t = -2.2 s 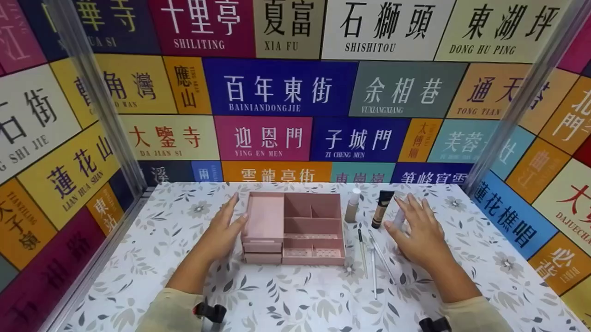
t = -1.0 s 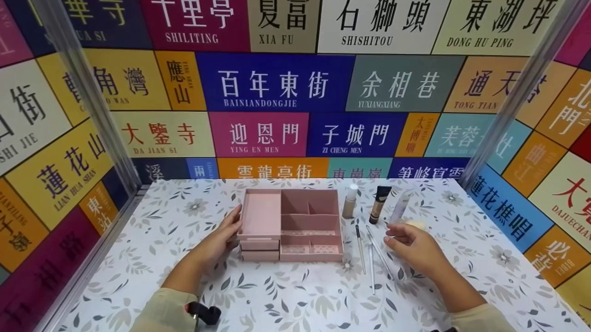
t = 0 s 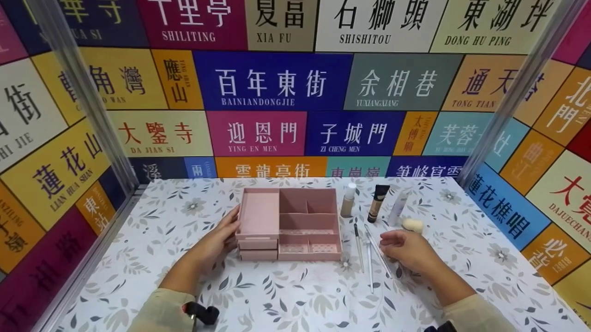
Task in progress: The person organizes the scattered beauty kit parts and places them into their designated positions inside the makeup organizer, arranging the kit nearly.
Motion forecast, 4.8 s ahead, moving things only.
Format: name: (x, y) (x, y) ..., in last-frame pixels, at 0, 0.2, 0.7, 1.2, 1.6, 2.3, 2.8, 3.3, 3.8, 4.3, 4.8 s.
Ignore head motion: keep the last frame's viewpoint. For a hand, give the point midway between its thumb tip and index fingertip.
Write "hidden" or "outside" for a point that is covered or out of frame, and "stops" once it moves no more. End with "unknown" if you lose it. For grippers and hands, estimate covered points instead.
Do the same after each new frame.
thin pale pink makeup brush: (380, 256) (380, 256) (380, 256) (381, 255) (381, 254) (384, 241) (382, 231) (363, 222) (334, 217) (303, 210) (280, 201)
right hand: (387, 240) (387, 238) (386, 244) (387, 244) (389, 247) (390, 235) (389, 227) (371, 216) (339, 212) (306, 204) (283, 194)

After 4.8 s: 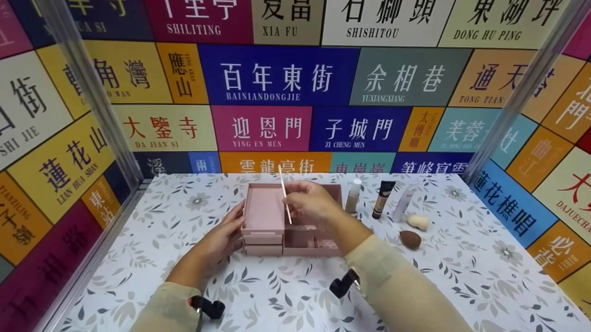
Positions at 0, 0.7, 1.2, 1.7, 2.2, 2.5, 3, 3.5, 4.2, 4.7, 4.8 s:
thin pale pink makeup brush: (285, 196) (258, 199) (257, 203) (253, 208) stops
right hand: (289, 190) (264, 191) (262, 195) (263, 196) (262, 197) (262, 196) (260, 203) (252, 213) (269, 209) (312, 218) (324, 218)

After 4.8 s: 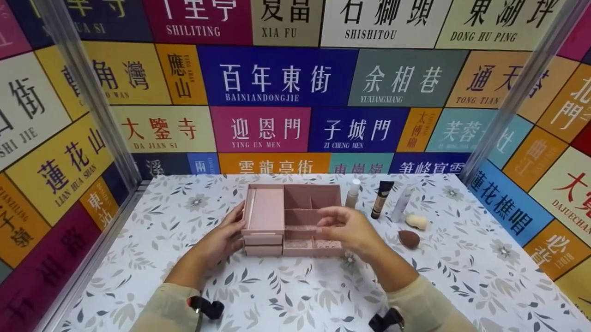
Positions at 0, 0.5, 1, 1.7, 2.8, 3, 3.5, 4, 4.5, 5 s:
white makeup pencil: (380, 249) (380, 249) (380, 249) (380, 249) (384, 249) (384, 247) (383, 241) (374, 232) (357, 225) (328, 213)
right hand: (324, 218) (369, 218) (385, 223) (385, 233) (387, 239) (388, 236) (386, 229) (377, 218) (360, 211) (331, 199)

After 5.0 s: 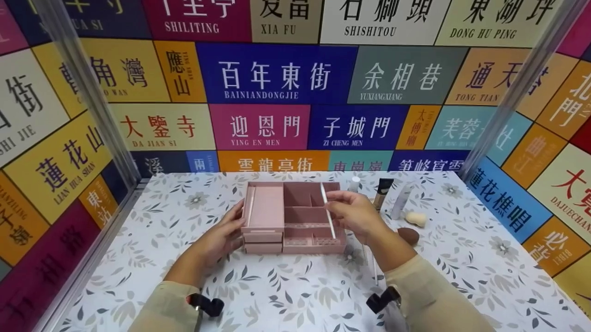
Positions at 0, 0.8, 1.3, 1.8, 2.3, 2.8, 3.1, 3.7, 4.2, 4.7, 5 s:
white makeup pencil: (328, 210) (282, 198) (262, 191) (261, 199) (255, 205) (264, 209) (270, 211) stops
right hand: (331, 196) (287, 184) (269, 178) (268, 185) (268, 187) (268, 187) (268, 184) (311, 195) (354, 206) (380, 214) (383, 218)

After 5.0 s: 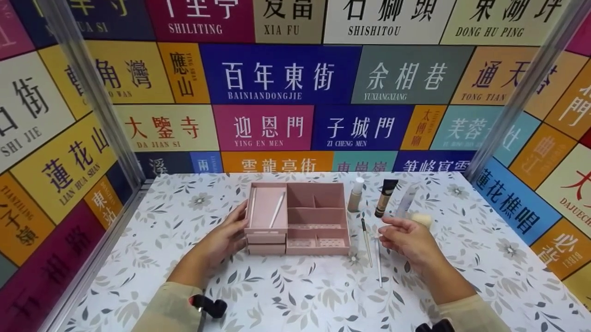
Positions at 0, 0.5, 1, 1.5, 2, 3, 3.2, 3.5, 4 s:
white makeup pencil: (380, 262) (380, 262) (380, 262) (382, 262) (382, 262) (388, 254) (387, 249) (375, 243) (340, 224)
right hand: (388, 219) (384, 230) (381, 239) (380, 244) (383, 245) (391, 235) (389, 230) (378, 222) (346, 209)

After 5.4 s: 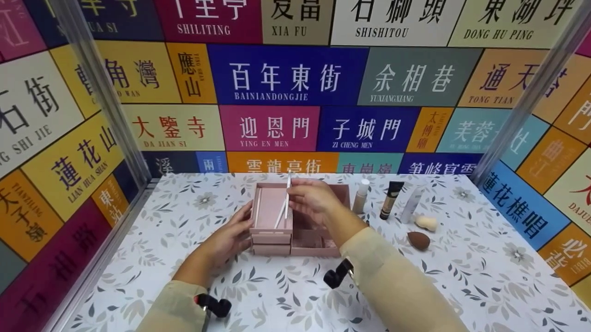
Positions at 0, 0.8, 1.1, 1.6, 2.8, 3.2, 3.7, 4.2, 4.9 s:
white makeup pencil: (287, 196) (265, 208) stops
right hand: (292, 182) (290, 186) (294, 188) (303, 190) (368, 210) (379, 215) (380, 223) (377, 231) (377, 235)

